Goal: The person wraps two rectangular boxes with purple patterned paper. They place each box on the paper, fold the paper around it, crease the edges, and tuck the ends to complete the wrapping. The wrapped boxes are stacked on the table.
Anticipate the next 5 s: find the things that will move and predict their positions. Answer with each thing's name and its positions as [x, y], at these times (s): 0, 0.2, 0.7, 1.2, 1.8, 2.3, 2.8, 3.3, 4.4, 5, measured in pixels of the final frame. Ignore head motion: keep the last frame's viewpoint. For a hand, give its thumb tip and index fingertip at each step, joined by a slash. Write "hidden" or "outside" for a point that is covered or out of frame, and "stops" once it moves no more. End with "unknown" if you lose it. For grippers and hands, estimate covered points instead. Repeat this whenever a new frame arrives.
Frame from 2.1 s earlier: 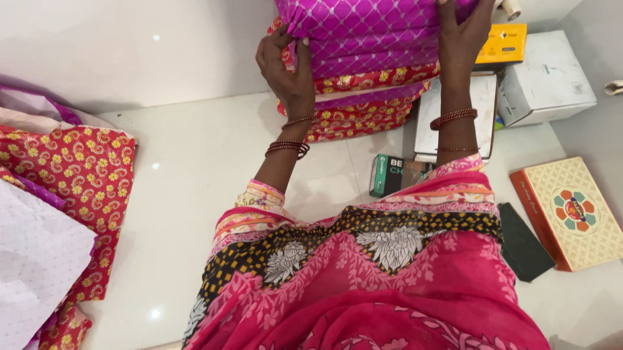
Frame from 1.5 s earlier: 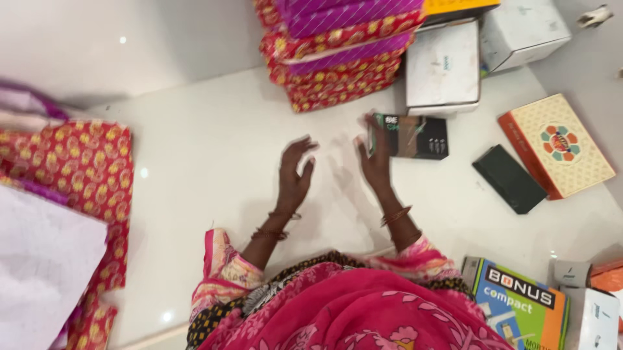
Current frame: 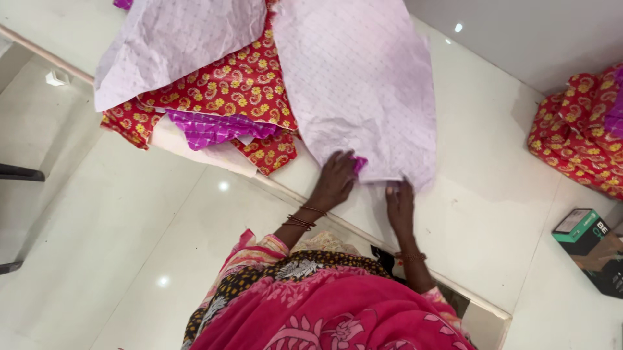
purple wrapping sheet with white back: [355, 87] [356, 86] [351, 76] outside outside [559, 52] [501, 151] [456, 163] [351, 108] [351, 108]
purple wrapping sheet with white back: [180, 41] [180, 41] [180, 41] outside outside outside stops
left hand: [352, 181]/[357, 158] [354, 191]/[367, 172] [332, 151]/[339, 137] [116, 41]/[117, 44] [81, 72]/[90, 49] [327, 116]/[337, 112] [328, 118]/[348, 127] [334, 156]/[330, 135] [398, 243]/[416, 237] outside
right hand: [388, 186]/[394, 178] [385, 193]/[385, 178] [378, 155]/[379, 147] [388, 52]/[381, 33] [298, 85]/[271, 36] outside [395, 221]/[386, 203] [380, 243]/[374, 223] [396, 262]/[415, 245] outside

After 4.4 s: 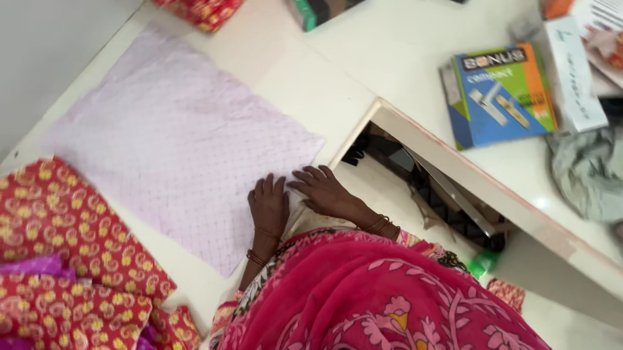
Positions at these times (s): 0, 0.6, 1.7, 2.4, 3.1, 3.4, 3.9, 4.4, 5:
purple wrapping sheet with white back: [183, 151] [183, 151] [183, 151] [183, 151] [183, 151] [183, 151] [183, 151] [183, 151] [246, 129]
cream and orange sweets box: [594, 19] hidden outside outside [362, 36] [280, 145] [283, 143] [272, 147] [272, 147]
left hand: [286, 193]/[282, 176] [399, 179]/[405, 160] outside outside [269, 88]/[254, 83] [248, 179]/[220, 177] [254, 180]/[225, 173] [296, 203]/[275, 191] [287, 213]/[282, 207]
right hand: [303, 202]/[288, 181] [400, 191]/[400, 170] outside outside outside [336, 127]/[320, 100] [335, 125]/[321, 102] [355, 142]/[339, 128] [349, 136]/[338, 130]

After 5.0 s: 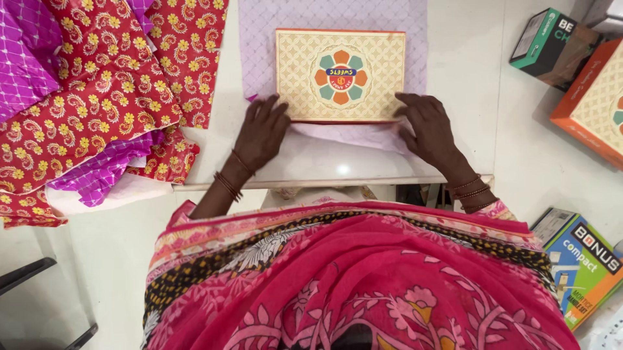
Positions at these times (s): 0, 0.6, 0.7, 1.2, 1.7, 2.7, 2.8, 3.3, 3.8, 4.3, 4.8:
purple wrapping sheet with white back: [333, 19] outside outside outside outside outside outside [307, 24] [326, 72] stops
left hand: [282, 130]/[284, 121] [274, 94]/[272, 91] [275, 92]/[272, 88] [342, 140]/[345, 121] [329, 122]/[343, 108] [329, 119]/[337, 111] [328, 118]/[337, 110] [331, 113]/[337, 104] [326, 121]/[322, 107] [296, 141]/[301, 135] [334, 121]/[336, 85]
right hand: [400, 131]/[399, 116] [401, 96]/[401, 93] [399, 95]/[397, 92] [402, 94]/[400, 93] [352, 142]/[353, 113] outside outside [352, 54]/[347, 35] [338, 128]/[339, 120] [338, 130]/[339, 126] [338, 134]/[340, 114]

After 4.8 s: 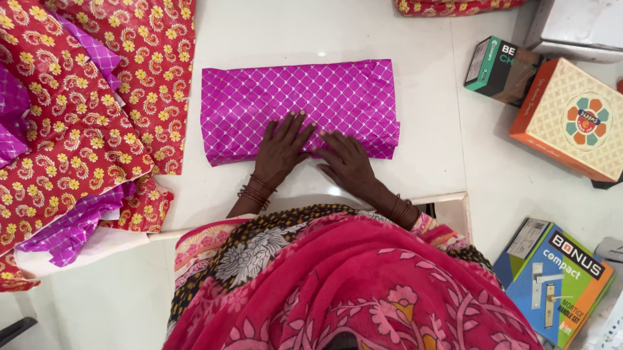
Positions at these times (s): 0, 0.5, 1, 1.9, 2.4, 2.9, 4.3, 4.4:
purple wrapping sheet with white back: [300, 107] [297, 111] [297, 108] [289, 101] [293, 108] [277, 109] stops
left hand: [313, 155]/[312, 122] [309, 159]/[312, 126] [310, 158]/[312, 124] [260, 112]/[245, 98] [269, 119]/[253, 93] [319, 129]/[314, 89] [307, 69]/[305, 45] [305, 67]/[304, 50]
right hand: [318, 167]/[318, 148] [349, 154]/[347, 118] [326, 84]/[336, 43] [314, 133]/[333, 95] [317, 149]/[337, 105] [311, 122]/[299, 117] [315, 77]/[320, 58] [314, 75]/[320, 55]

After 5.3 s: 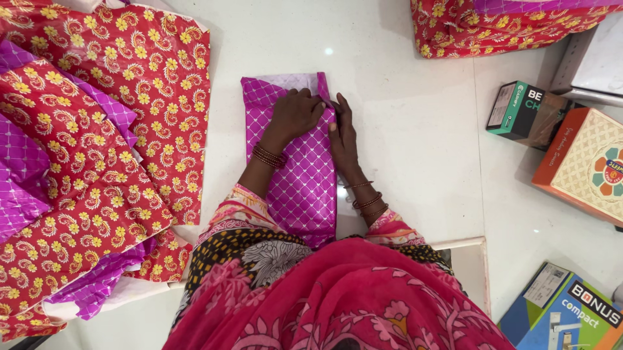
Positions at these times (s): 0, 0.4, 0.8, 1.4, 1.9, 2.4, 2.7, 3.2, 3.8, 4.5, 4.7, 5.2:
left hand: [323, 104]/[318, 104] [288, 98]/[295, 79] [263, 102]/[242, 101] [261, 94]/[253, 103] [262, 92]/[256, 87] [262, 82]/[251, 83] [260, 84]/[251, 82] [252, 81]/[246, 81] [267, 85]/[239, 82] [255, 103]/[230, 99] [255, 98]/[251, 96] [264, 106]/[253, 109]
right hand: [330, 120]/[340, 94] [302, 122]/[317, 109] [302, 120]/[315, 107] [304, 113]/[317, 105] [318, 102]/[323, 104] [320, 105]/[325, 109] [318, 104]/[322, 106] [317, 104]/[320, 106] [316, 101]/[320, 106] [318, 102]/[322, 108] stops

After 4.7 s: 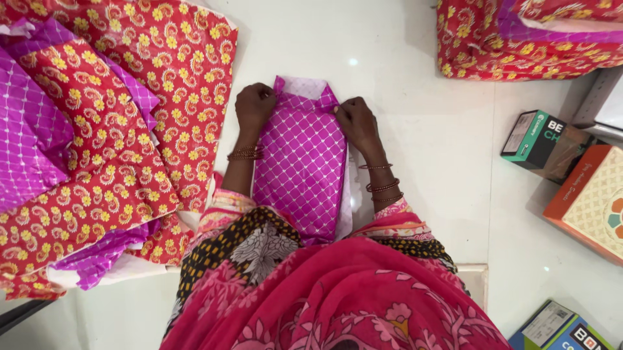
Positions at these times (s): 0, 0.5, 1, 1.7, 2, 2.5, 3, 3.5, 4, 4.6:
purple wrapping sheet with white back: [300, 165] [303, 166] [307, 171] [301, 190] [305, 209] [303, 223] [299, 213] [287, 209] [313, 151] [325, 142]
left hand: [275, 96]/[271, 94] [283, 105]/[272, 107] [275, 109]/[272, 96] [259, 143]/[265, 137] [259, 171]/[268, 163] [268, 239]/[268, 209] [258, 219]/[261, 196] [267, 182]/[268, 137] [257, 172]/[251, 170] [313, 207]/[309, 197]
right hand: [336, 108]/[341, 114] [337, 108]/[342, 116] [343, 115]/[347, 117] [340, 144]/[333, 131] [352, 169]/[343, 159] [367, 227]/[350, 195] [352, 205]/[344, 205] [326, 170]/[315, 162] [259, 149]/[246, 120] [315, 225]/[302, 202]

